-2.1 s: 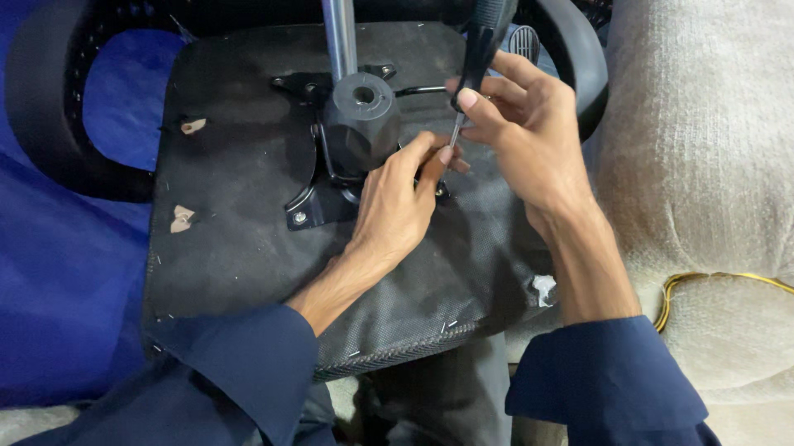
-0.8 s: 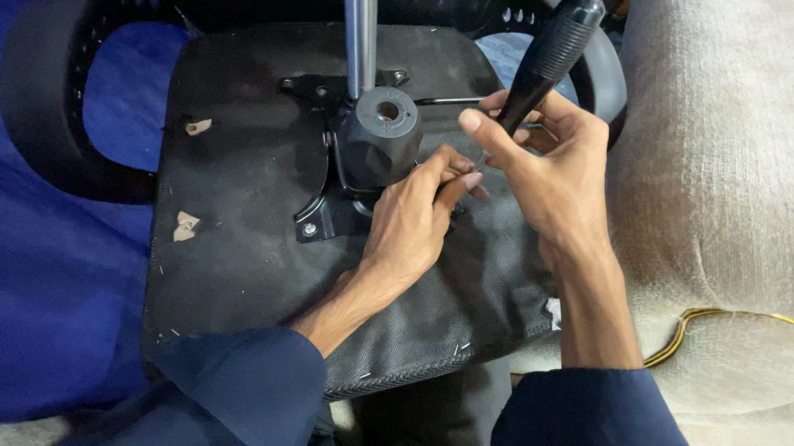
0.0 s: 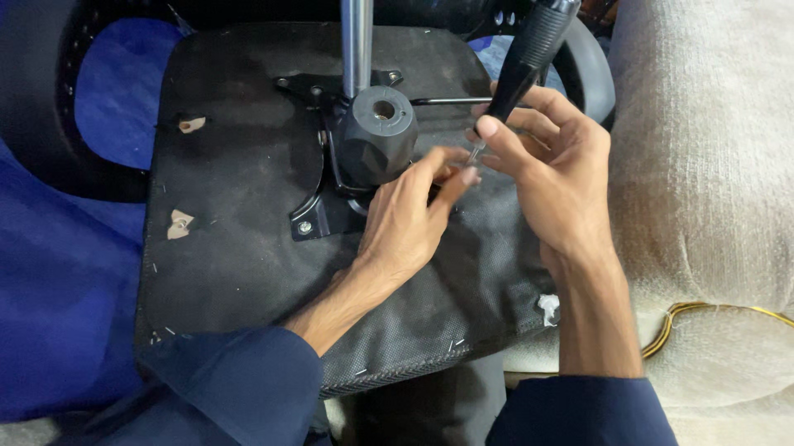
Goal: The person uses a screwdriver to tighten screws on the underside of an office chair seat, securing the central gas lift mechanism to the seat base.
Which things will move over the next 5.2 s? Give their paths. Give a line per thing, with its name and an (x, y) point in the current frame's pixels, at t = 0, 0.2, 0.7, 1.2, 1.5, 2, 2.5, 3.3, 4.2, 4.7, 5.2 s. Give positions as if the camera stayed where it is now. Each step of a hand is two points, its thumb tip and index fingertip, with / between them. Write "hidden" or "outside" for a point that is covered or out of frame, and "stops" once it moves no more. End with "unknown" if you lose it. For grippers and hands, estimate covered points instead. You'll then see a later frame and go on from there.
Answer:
black-handled screwdriver: (510, 92) (518, 100) (513, 101) (520, 101) (520, 100) (533, 96) (528, 101) (509, 90) (503, 88) (510, 97) (492, 88)
left hand: (473, 172)/(466, 158) (471, 175)/(468, 172) (469, 178)/(465, 171) (473, 178)/(467, 170) (468, 174)/(473, 174) (470, 173)/(473, 171) (478, 170)/(478, 169) (480, 181)/(469, 163) (458, 174)/(459, 171) stops
right hand: (482, 119)/(491, 96) (470, 125)/(483, 112) (462, 127)/(477, 114) (475, 123)/(492, 101) (501, 128)/(491, 107) (492, 124)/(481, 107) (484, 129)/(484, 115) (483, 118)/(486, 104) (474, 111)/(480, 84) (481, 117)/(482, 96) (467, 105)/(461, 93)

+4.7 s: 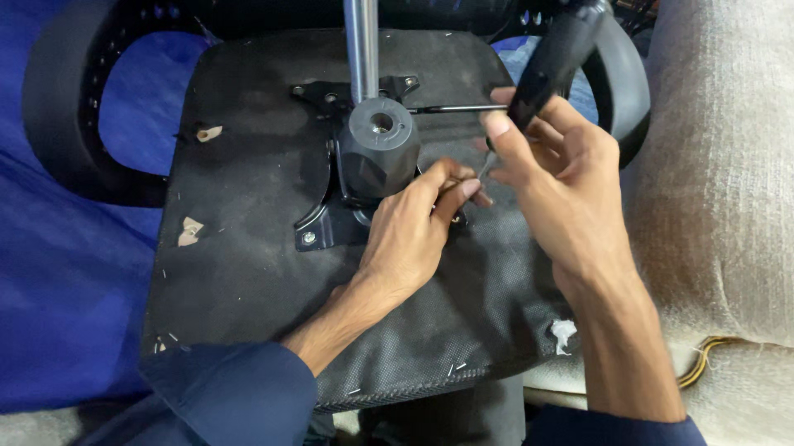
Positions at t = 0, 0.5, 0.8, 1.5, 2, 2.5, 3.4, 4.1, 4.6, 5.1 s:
black-handled screwdriver: (527, 102) (507, 93) (468, 87) (463, 95) (496, 87) (483, 94) (483, 96) (490, 94) (491, 91) (497, 91)
left hand: (471, 187)/(469, 179) (467, 184)/(469, 178) (461, 187)/(448, 174) (457, 183)/(443, 181) (468, 187)/(448, 180) (464, 182)/(451, 169) (455, 182)/(454, 180) (464, 189)/(455, 167) (462, 188)/(451, 171) (460, 184)/(457, 166)
right hand: (493, 126)/(496, 102) (477, 112)/(473, 99) (455, 129)/(462, 89) (464, 129)/(469, 94) (480, 123)/(479, 95) (494, 113)/(468, 104) (535, 123)/(472, 111) (497, 116)/(472, 105) (495, 116)/(472, 105) (485, 113)/(474, 105)

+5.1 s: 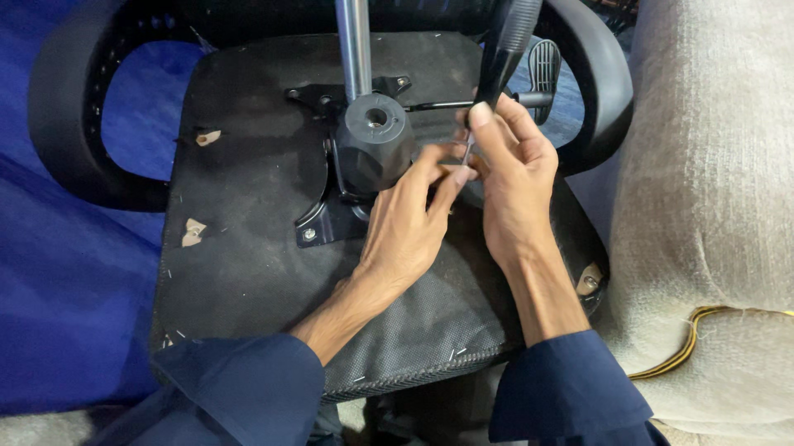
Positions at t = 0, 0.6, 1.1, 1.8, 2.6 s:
black-handled screwdriver: (491, 84) (495, 87) (500, 87) (510, 95) (510, 85)
left hand: (459, 175)/(456, 159) (472, 170)/(460, 167) (464, 173)/(457, 171) stops
right hand: (481, 106)/(469, 99) (474, 114)/(481, 84) (480, 114)/(484, 88) (530, 104)/(476, 90) (495, 102)/(486, 95)

